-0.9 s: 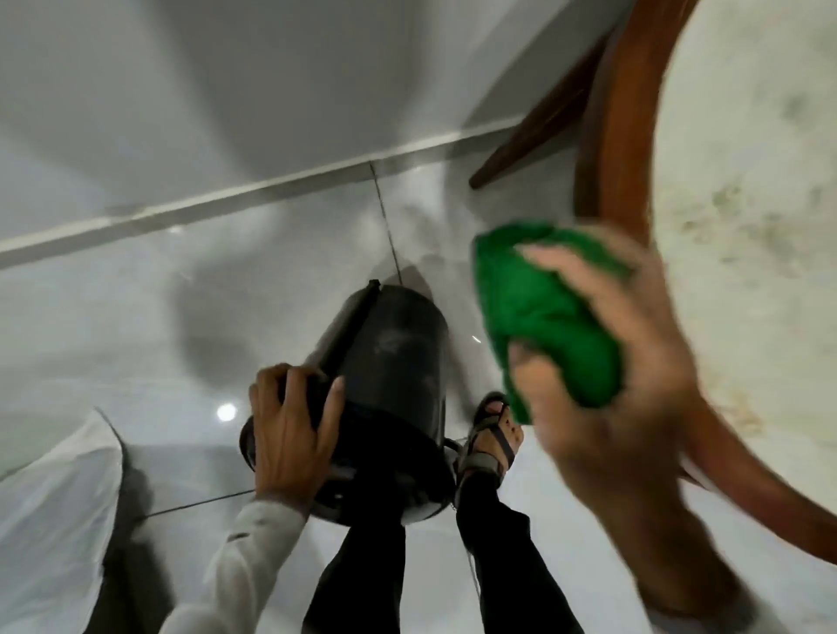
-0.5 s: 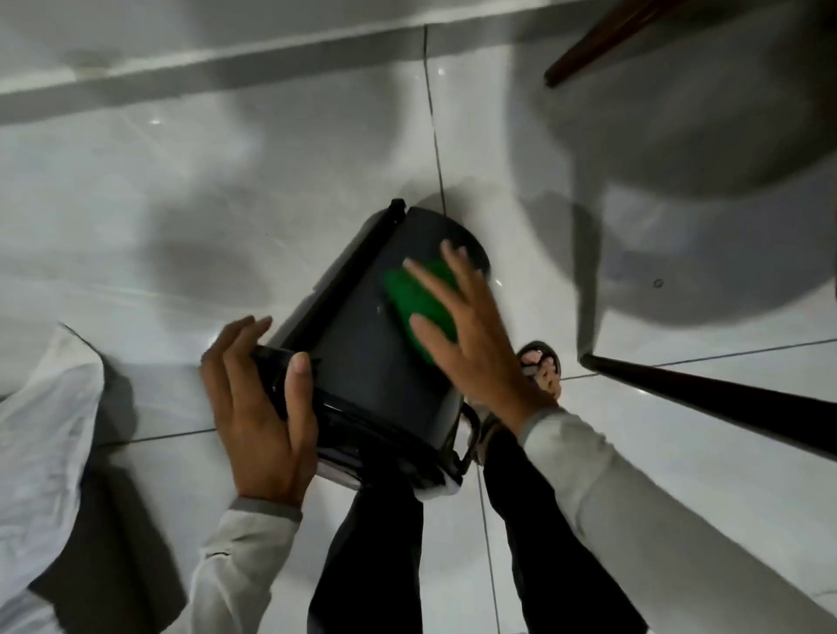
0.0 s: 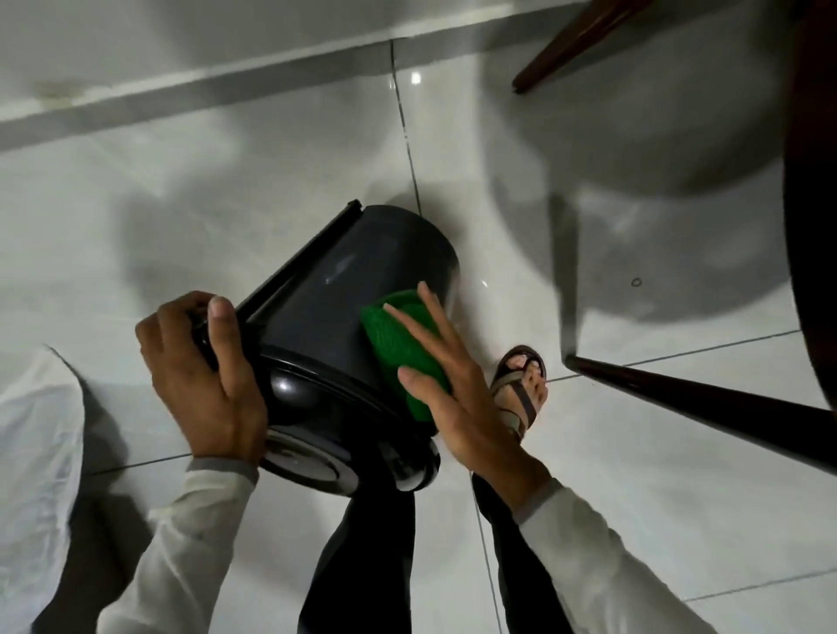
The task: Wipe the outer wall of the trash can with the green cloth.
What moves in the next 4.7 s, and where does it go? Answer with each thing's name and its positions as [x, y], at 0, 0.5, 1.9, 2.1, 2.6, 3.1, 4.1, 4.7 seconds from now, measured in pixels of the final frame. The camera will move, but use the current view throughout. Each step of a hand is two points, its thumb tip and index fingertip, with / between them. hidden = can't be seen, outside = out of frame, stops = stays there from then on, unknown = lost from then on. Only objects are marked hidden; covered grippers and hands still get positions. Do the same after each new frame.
black trash can: [333, 350] [337, 328] [359, 325] [372, 325] [362, 337] [354, 359] [330, 375] [333, 425]
green cloth: [403, 350] [425, 267] [434, 255] [462, 251] [457, 252] [398, 267] [420, 365] [392, 364]
left hand: [209, 304]/[218, 305] [174, 254]/[153, 219] [321, 237]/[223, 193] [354, 224]/[248, 176] [328, 277]/[266, 231] [334, 349]/[286, 276] [237, 357]/[163, 336] [365, 436]/[282, 379]
right hand: [393, 373]/[384, 310] [423, 259]/[427, 212] [428, 245]/[425, 221] [456, 233]/[452, 228] [448, 231]/[460, 225] [389, 263]/[374, 242] [397, 389]/[405, 337] [390, 387]/[363, 344]

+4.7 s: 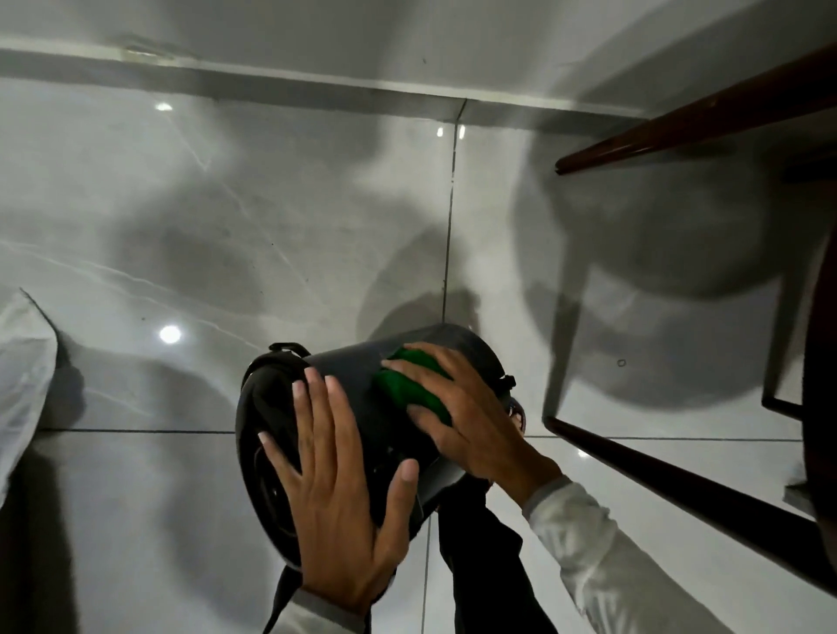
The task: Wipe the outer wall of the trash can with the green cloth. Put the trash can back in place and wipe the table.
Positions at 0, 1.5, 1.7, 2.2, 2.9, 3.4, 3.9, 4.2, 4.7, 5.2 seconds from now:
black trash can: [373, 431] [394, 457] [401, 454] [392, 456] [389, 457] [390, 459] [384, 449] [404, 438] [446, 296] [778, 309]
green cloth: [416, 386] [459, 417] [481, 399] [467, 394] [407, 367] [490, 427] [493, 398] [551, 324] [574, 170] outside
left hand: [405, 448]/[329, 376] [446, 462]/[378, 384] [458, 461]/[392, 383] [440, 460]/[382, 383] [434, 463]/[380, 386] [439, 457]/[411, 391] [526, 530]/[492, 499] [485, 394]/[460, 407] [381, 108]/[367, 152] outside
right hand: [410, 407]/[390, 361] [458, 411]/[453, 373] [479, 384]/[475, 365] [459, 380]/[456, 355] [397, 377]/[380, 350] [488, 422]/[491, 408] [495, 386]/[491, 365] [567, 305]/[558, 286] [596, 148]/[593, 111] unknown

